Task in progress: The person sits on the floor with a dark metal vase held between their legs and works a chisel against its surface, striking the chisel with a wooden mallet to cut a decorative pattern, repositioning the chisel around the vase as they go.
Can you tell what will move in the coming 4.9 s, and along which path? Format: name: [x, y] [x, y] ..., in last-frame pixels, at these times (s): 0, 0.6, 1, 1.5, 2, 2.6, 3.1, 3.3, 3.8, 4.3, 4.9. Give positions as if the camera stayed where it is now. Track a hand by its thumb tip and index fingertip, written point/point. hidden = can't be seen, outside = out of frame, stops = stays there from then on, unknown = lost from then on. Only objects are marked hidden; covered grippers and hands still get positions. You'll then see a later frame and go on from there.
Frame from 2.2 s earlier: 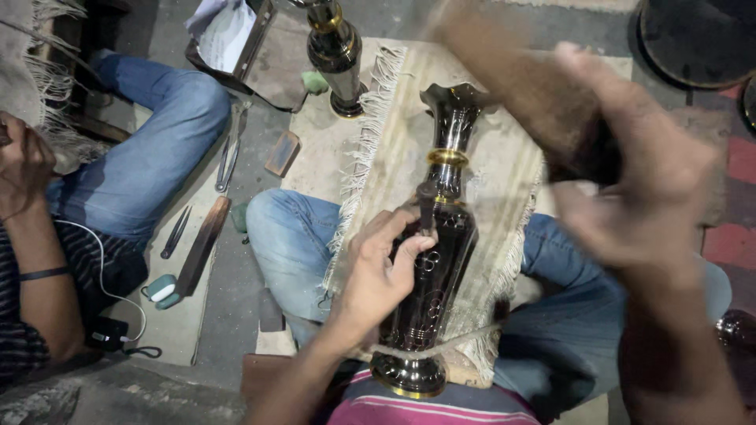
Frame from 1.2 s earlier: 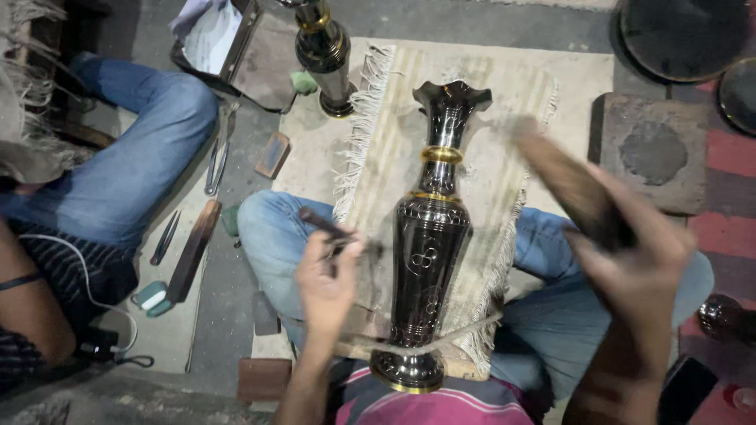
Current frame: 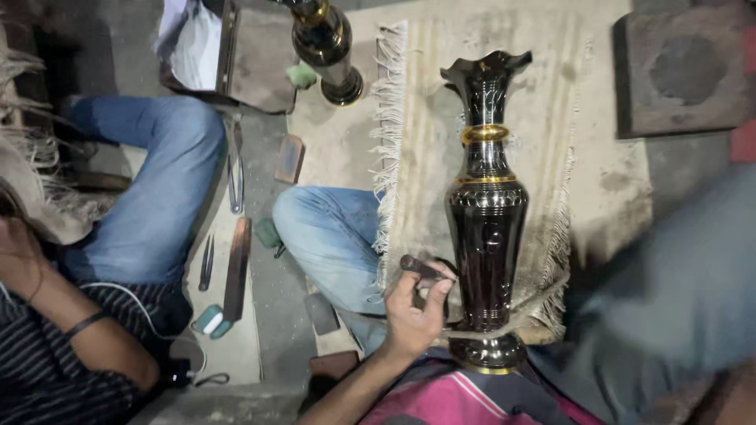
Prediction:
wooden mallet: hidden [600, 220] [603, 192] [511, 175] [500, 192] [502, 218] [506, 218] [495, 217] [515, 268] [517, 176] [522, 172]
dark metal chisel: [425, 270] [398, 303] [388, 262] [409, 107] [394, 117] [441, 106] [434, 123] [408, 147] [433, 181] [471, 182] [489, 182]
left hand: [442, 280]/[442, 273] [416, 301]/[409, 295] [407, 262]/[403, 257] [428, 129]/[437, 125] [416, 143]/[425, 136] [444, 138]/[445, 134] [438, 146]/[446, 155] [416, 163]/[424, 162] [455, 203]/[448, 188] [486, 204]/[474, 176] [490, 207]/[482, 168]
right hand: [682, 246]/[696, 257] [581, 225]/[608, 228] [575, 213]/[594, 202] [487, 235]/[497, 167] [478, 249]/[504, 173] [485, 266]/[524, 188] [488, 272]/[526, 190] [496, 270]/[524, 192] [484, 260]/[507, 222] [530, 228]/[552, 174] [570, 204]/[558, 159]

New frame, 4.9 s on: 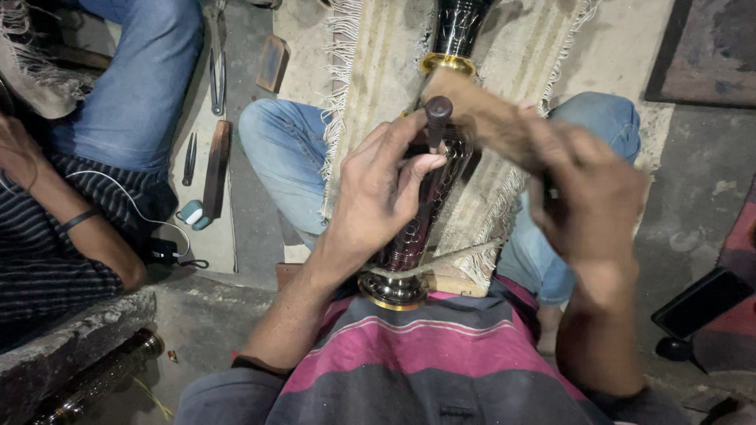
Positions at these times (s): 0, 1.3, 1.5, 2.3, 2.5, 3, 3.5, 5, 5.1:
wooden mallet: [494, 122] [648, 141] [563, 138] [669, 187] [701, 205] [651, 176] [460, 95] [711, 111] [572, 119]
dark metal chisel: [436, 128] [486, 151] [449, 152] [487, 142] [496, 157] [489, 165] [424, 141] [490, 145] [491, 153]
left hand: [435, 156]/[428, 111] [452, 174]/[473, 136] [439, 167]/[447, 136] [452, 169]/[475, 131] [453, 173]/[484, 147] [448, 170]/[483, 149] [419, 158]/[416, 136] [450, 175]/[472, 143] [453, 177]/[479, 146]
right hand: [540, 167]/[530, 114] [651, 166]/[659, 126] [644, 160]/[644, 119] [554, 196]/[597, 172] [615, 192]/[671, 190] [631, 186]/[668, 165] [580, 152]/[586, 75] [592, 166]/[620, 139] [589, 164]/[623, 136]

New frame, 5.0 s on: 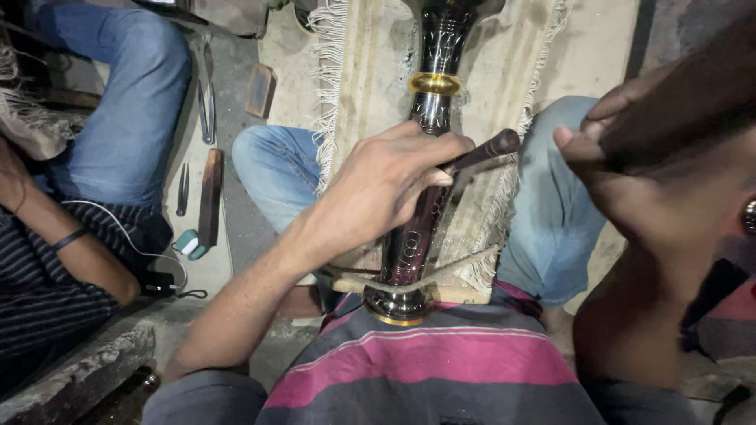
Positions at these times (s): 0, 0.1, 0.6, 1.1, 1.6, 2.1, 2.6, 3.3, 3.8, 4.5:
wooden mallet: [685, 106] [556, 123] [679, 198] [678, 252] [490, 119] [517, 111] [449, 92] [494, 96] [700, 139] [650, 151]
dark metal chisel: [480, 153] [481, 161] [506, 185] [496, 217] [345, 54] [363, 102] [394, 154] [429, 161] [502, 172] [436, 142]
left hand: [443, 185]/[462, 153] [446, 187]/[468, 155] [452, 188]/[485, 169] [441, 201]/[486, 199] [391, 82]/[383, 67] [401, 140]/[381, 107] [422, 170]/[400, 154] [432, 169]/[431, 140] [452, 185]/[482, 158] [433, 167]/[435, 129]
right hand: [580, 167]/[603, 138] [576, 165]/[606, 136] [583, 184]/[615, 170] [587, 177]/[625, 183] [461, 187]/[475, 141] [471, 168]/[501, 132] [529, 133]/[530, 67] [577, 141]/[562, 73] [582, 131]/[632, 108] [600, 149]/[626, 146]

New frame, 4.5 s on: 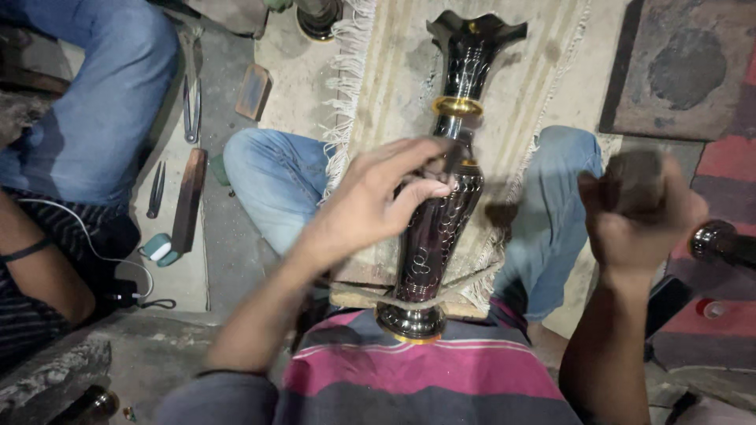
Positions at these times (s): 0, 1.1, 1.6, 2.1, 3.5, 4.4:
wooden mallet: [635, 183] [556, 64] [457, 119] [454, 138] [551, 138] [628, 219]
dark metal chisel: [452, 163] [428, 161] [421, 169] [415, 188] [478, 182] [465, 185]
left hand: [448, 187]/[452, 150] [428, 186]/[429, 167] [427, 190]/[425, 172] [427, 194]/[421, 184] [449, 205]/[464, 173] [448, 206]/[465, 177]
right hand: [591, 178]/[615, 177] [569, 145]/[552, 65] [551, 139]/[534, 71] [563, 170]/[553, 84] [580, 169]/[616, 134] [597, 188]/[626, 188]

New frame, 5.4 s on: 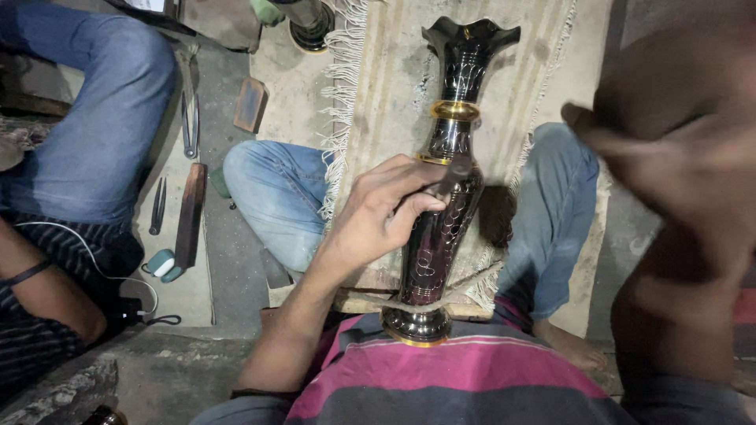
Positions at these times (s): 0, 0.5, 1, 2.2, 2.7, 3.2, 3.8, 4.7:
wooden mallet: [667, 89] [439, 119] [332, 129] [618, 187] [652, 216] [694, 150] [377, 157] [652, 198]
dark metal chisel: [452, 177] [417, 177] [382, 190] [505, 174] [521, 197] [484, 179] [493, 181] [506, 183]
left hand: [434, 201]/[436, 176] [422, 200]/[422, 190] [415, 207]/[409, 200] [474, 203]/[501, 165] [471, 197]/[519, 181] [458, 200]/[474, 168] [418, 203]/[415, 189] [470, 207]/[499, 174]
right hand: [586, 170]/[569, 87] [533, 143]/[524, 70] [451, 123]/[419, 55] [524, 206]/[548, 190] [593, 203]/[626, 192] [602, 205]/[620, 170] [540, 186]/[552, 96] [594, 203]/[635, 180]

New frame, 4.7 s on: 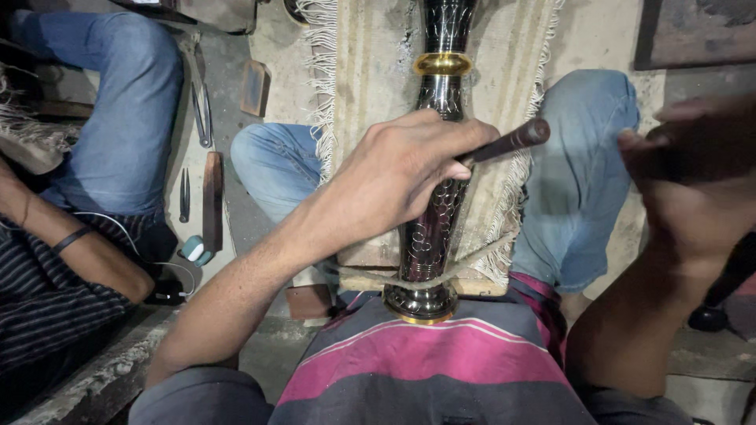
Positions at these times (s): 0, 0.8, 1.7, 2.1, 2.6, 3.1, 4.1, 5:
wooden mallet: [703, 148] [700, 260] [698, 128] [509, 78] [327, 157] [653, 154] [674, 212] [711, 204]
dark metal chisel: [506, 143] [533, 211] [508, 165] [428, 158] [446, 148] [467, 135] [537, 208] [519, 200]
left hand: [468, 174]/[496, 133] [486, 180]/[538, 180] [460, 184]/[477, 154] [426, 174]/[425, 161] [417, 179]/[409, 177] [449, 178]/[451, 136] [479, 194]/[528, 183] [455, 194]/[494, 176]
right hand: [629, 159]/[680, 127] [619, 203]/[668, 208] [645, 170]/[675, 104] [552, 137]/[564, 34] [481, 121]/[438, 34] [514, 172]/[549, 144] [626, 195]/[667, 200] [654, 184]/[695, 164]

